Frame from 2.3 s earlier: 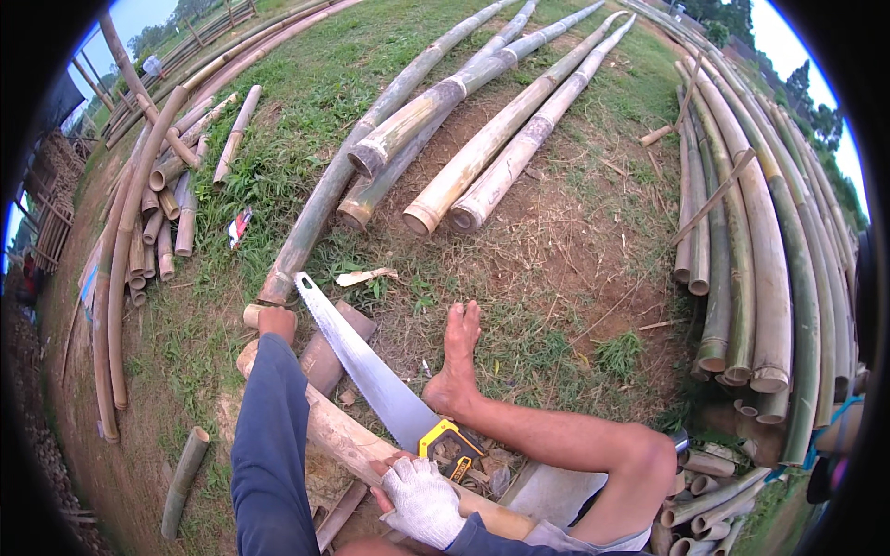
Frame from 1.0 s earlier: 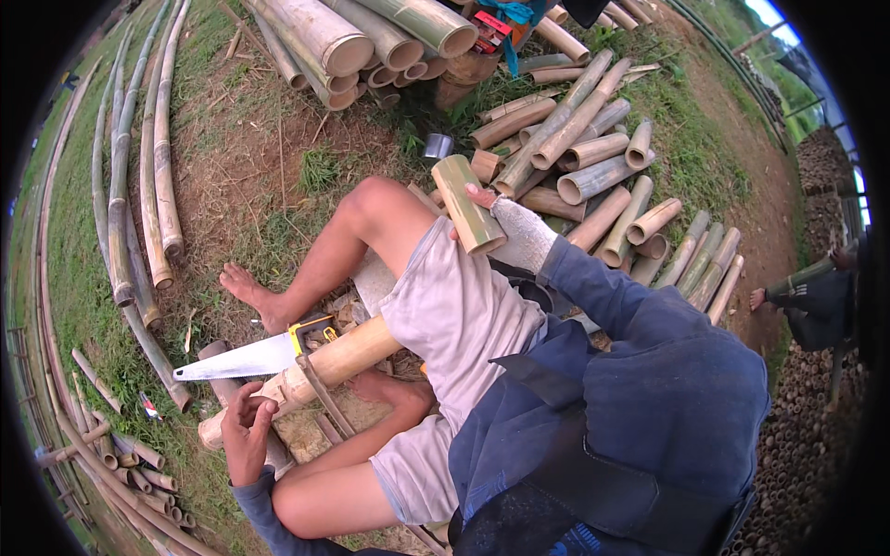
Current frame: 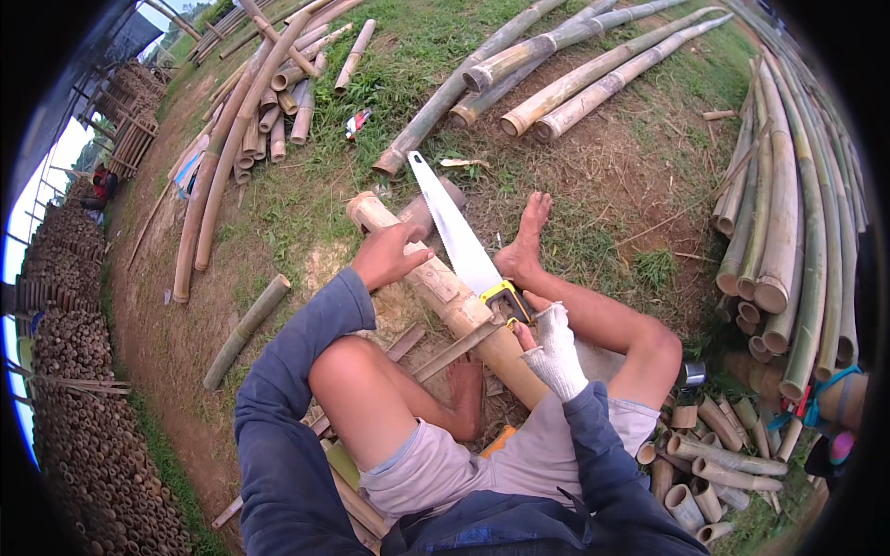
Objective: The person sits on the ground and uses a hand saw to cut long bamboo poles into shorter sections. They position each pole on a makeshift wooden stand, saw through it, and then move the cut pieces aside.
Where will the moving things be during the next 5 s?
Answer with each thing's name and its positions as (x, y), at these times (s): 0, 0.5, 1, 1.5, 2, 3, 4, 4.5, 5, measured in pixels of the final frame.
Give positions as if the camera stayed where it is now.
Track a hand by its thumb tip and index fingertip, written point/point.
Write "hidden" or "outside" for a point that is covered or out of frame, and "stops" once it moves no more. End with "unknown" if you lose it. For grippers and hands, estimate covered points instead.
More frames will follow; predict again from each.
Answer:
hand saw with yellow and black handle: (466, 250) (466, 250) (466, 250) (466, 250) (454, 279) (451, 282) (550, 195) (620, 240) (601, 237)
thick grey-green bamboo pole: (540, 47) (540, 47) (540, 47) (545, 43) (543, 46) (596, 50) (581, 51) stops
long green bamboo pole: (456, 85) (456, 85) (456, 85) (456, 85) (456, 85) (456, 85) (469, 72) (476, 67) (483, 66)
left hand: (427, 255)/(420, 233) (389, 178)/(370, 166) (390, 163)/(371, 172) (484, 83)/(461, 65) (489, 82)/(467, 66) (564, 129)/(556, 114) (400, 157)/(375, 147) (412, 170)/(386, 168) (425, 176)/(417, 173)
right hand: (522, 330)/(533, 298) (470, 350)/(491, 321) (465, 349)/(486, 318) (471, 341)/(487, 317) (508, 328)/(526, 325) (488, 328)/(502, 321) (576, 298)/(585, 282) (641, 292)/(647, 289) (632, 292)/(638, 288)

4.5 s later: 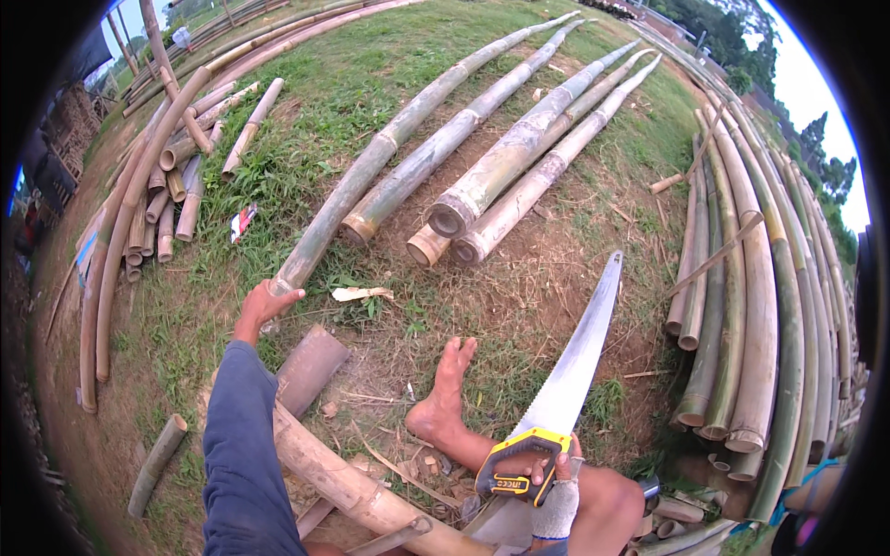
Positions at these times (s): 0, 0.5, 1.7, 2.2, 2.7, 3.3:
hand saw with yellow and black handle: (563, 389) (539, 386) (536, 389) (532, 388) (492, 442) (513, 470)
long green bamboo pole: (385, 143) (390, 144) (337, 237) (308, 297) (308, 294) (323, 270)
left hand: (302, 296)/(274, 287) (316, 312)/(307, 300) (267, 433)/(295, 450) (239, 485)/(247, 471) (247, 491)/(220, 477) (276, 495)/(260, 446)
right hand: (592, 461)/(596, 442) (580, 461)/(585, 441) (546, 429)/(539, 417) (540, 435)/(538, 415) (515, 555)/(526, 498) outside/(557, 511)

